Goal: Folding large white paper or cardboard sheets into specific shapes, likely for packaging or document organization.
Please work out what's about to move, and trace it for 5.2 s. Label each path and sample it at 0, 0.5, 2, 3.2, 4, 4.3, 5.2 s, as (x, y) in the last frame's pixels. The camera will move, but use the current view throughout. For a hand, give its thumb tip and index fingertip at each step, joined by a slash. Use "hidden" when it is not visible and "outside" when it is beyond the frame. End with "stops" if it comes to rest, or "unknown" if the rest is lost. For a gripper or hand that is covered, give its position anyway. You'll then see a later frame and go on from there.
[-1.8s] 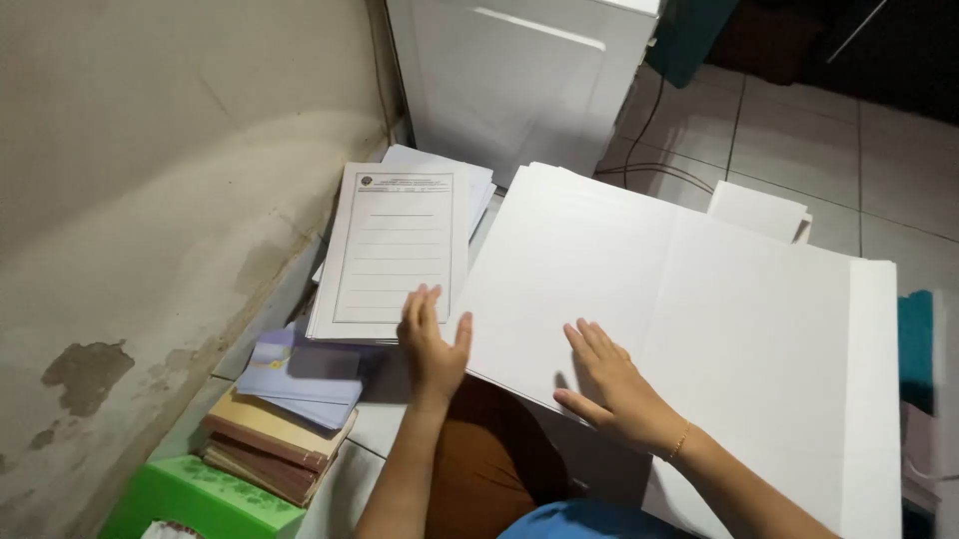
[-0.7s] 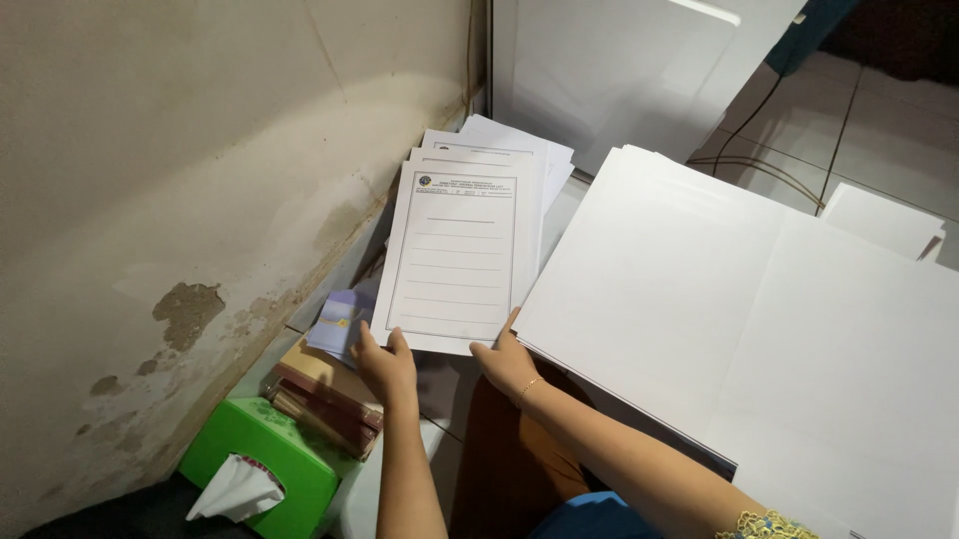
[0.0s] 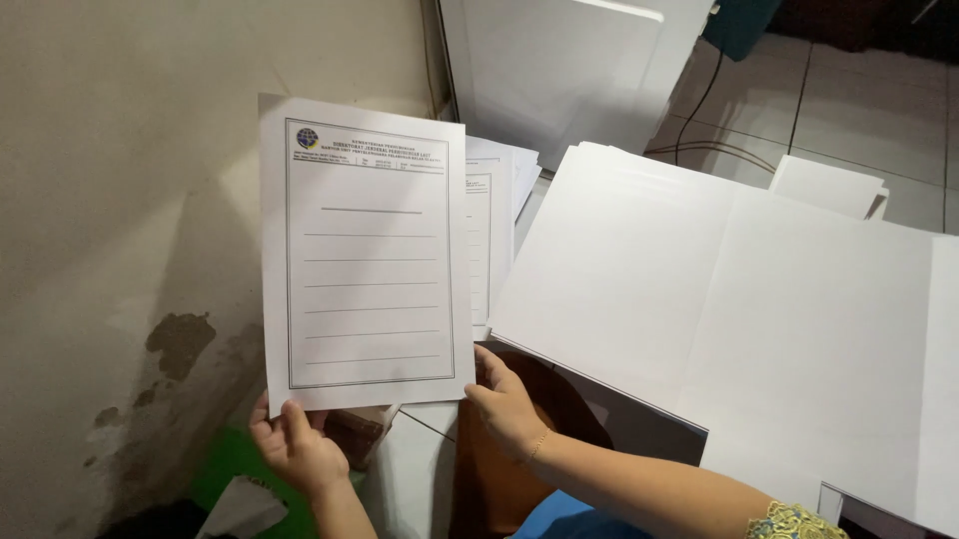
white paper folder with printed cover: (369, 258) (754, 275) (741, 318) (750, 320) (756, 323) stops
left hand: (288, 406)/(270, 396) (611, 404)/(599, 370) (646, 404)/(636, 428) (651, 398)/(643, 431) (667, 402)/(623, 387) (642, 403)/(629, 389) (784, 380)/(758, 319)
right hand: (471, 393)/(466, 346) (817, 473)/(834, 428) (841, 516)/(917, 480) outside outside outside outside

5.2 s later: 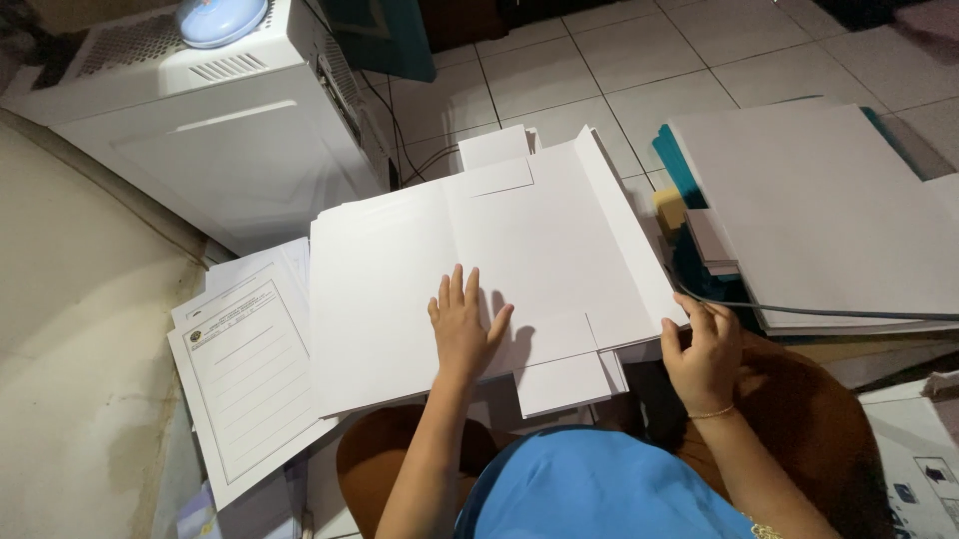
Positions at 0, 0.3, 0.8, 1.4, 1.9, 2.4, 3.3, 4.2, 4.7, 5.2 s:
left hand: (512, 304)/(474, 273) (516, 302)/(474, 273) (514, 314)/(468, 276) (514, 310)/(466, 275) (516, 320)/(508, 327) (531, 343)/(527, 374) (548, 382)/(476, 310) (551, 382)/(472, 319) (506, 347)/(472, 315) (500, 349)/(476, 314)
right hand: (666, 320)/(675, 296) (579, 337)/(593, 293) (557, 218)/(590, 182) (553, 212)/(587, 178) (594, 312)/(627, 276) (592, 310)/(626, 272) (552, 337)/(563, 297) (550, 193)/(572, 162) (576, 322)/(610, 283) (533, 356)/(552, 311)

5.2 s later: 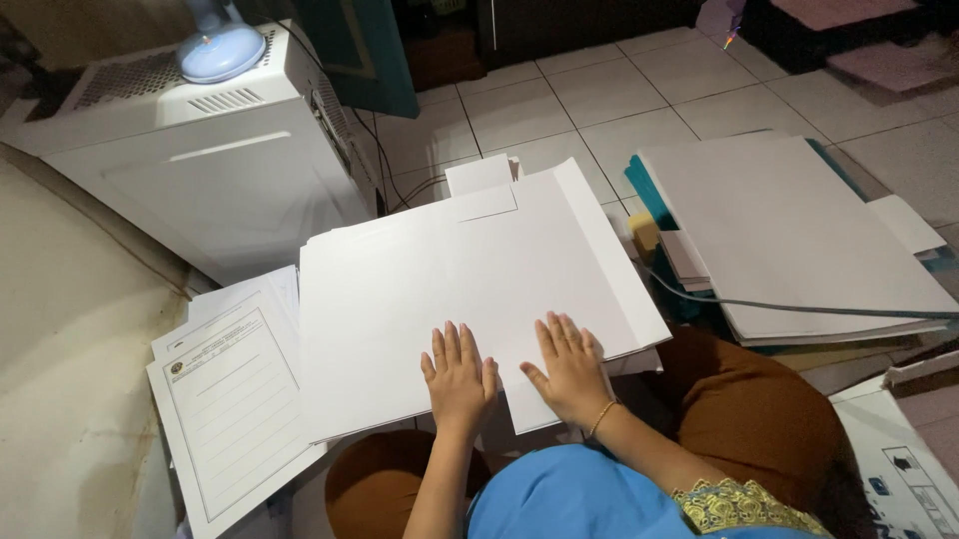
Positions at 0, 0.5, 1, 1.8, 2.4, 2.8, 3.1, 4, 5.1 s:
right hand: (521, 367)/(538, 324) (544, 245)/(564, 210) (532, 218)/(553, 186) (504, 382)/(507, 339) (567, 289)/(587, 253) (537, 209)/(552, 180) (541, 220)/(556, 191) (501, 392)/(491, 351) (534, 215)/(550, 186)

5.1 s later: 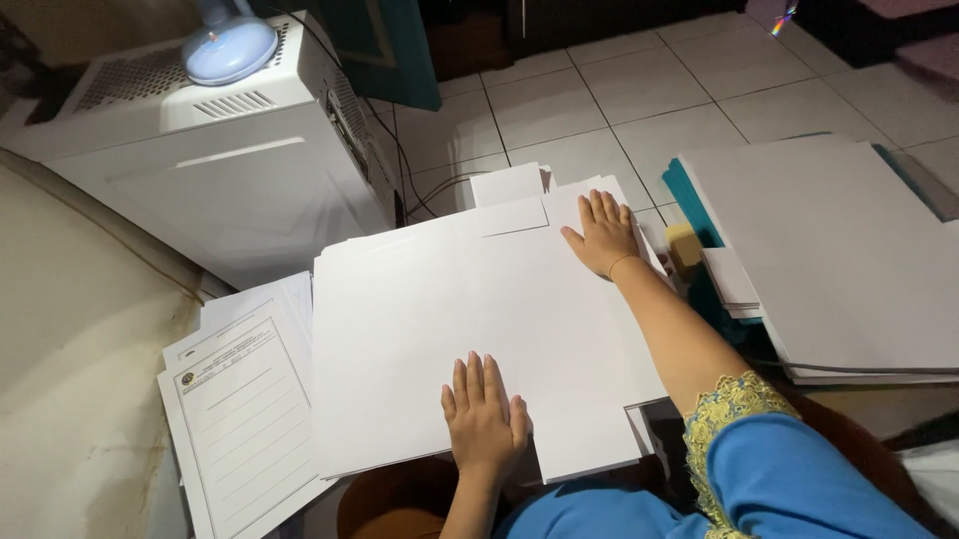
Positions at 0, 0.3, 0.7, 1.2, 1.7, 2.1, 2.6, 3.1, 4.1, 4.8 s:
left hand: (516, 400)/(484, 361) (516, 399)/(484, 360) (513, 394)/(488, 355) (518, 390)/(485, 355) (510, 257)/(470, 231) (499, 220)/(474, 215) (529, 204)/(481, 191) (516, 206)/(482, 182) (534, 347)/(483, 316) (571, 211)/(544, 181)
right hand: (566, 229)/(585, 196) (598, 311)/(622, 272) (549, 406)/(565, 358) (577, 441)/(612, 356) (583, 444)/(612, 371) (578, 444)/(605, 374) (573, 433)/(602, 374) (576, 430)/(601, 370) (578, 441)/(606, 371) (574, 438)/(601, 376)

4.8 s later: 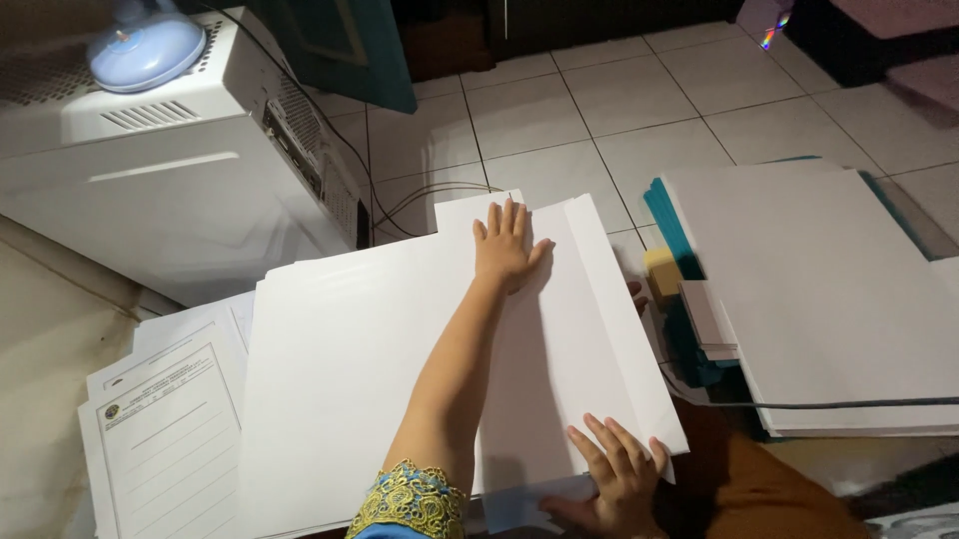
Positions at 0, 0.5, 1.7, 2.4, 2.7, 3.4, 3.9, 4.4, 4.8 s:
left hand: (547, 242)/(520, 207) (473, 260)/(432, 236) (474, 256)/(420, 246) (476, 262)/(435, 235) (480, 313)/(432, 284) (495, 439)/(448, 393) (475, 262)/(419, 255) (526, 279)/(505, 231) (476, 312)/(432, 282)

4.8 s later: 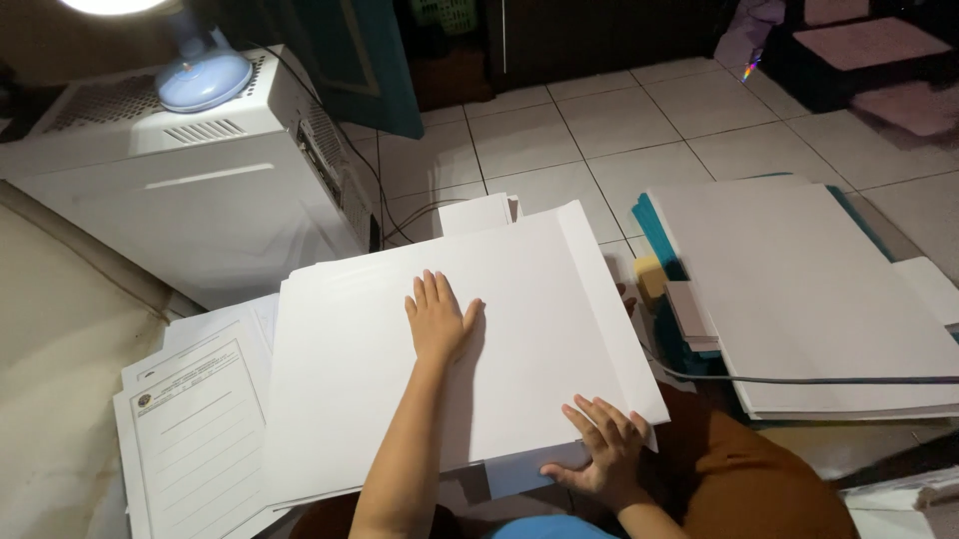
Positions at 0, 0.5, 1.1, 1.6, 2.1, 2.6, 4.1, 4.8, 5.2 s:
white paper folder with printed cover: (196, 442) (196, 442) (196, 442) (196, 442) (196, 442) (196, 442) (194, 517) outside (403, 354)
left hand: (477, 301)/(437, 275) (501, 444)/(459, 404) (477, 300)/(436, 274) (540, 268)/(523, 230) (491, 321)/(446, 292) (374, 437)/(319, 418) outside outside outside/(318, 512)
right hand: (536, 472)/(565, 407) (540, 472)/(570, 407) (541, 474)/(570, 410) (540, 474)/(569, 413) (543, 472)/(571, 410) (582, 423)/(611, 378) outside outside/(257, 507) (536, 465)/(528, 415)

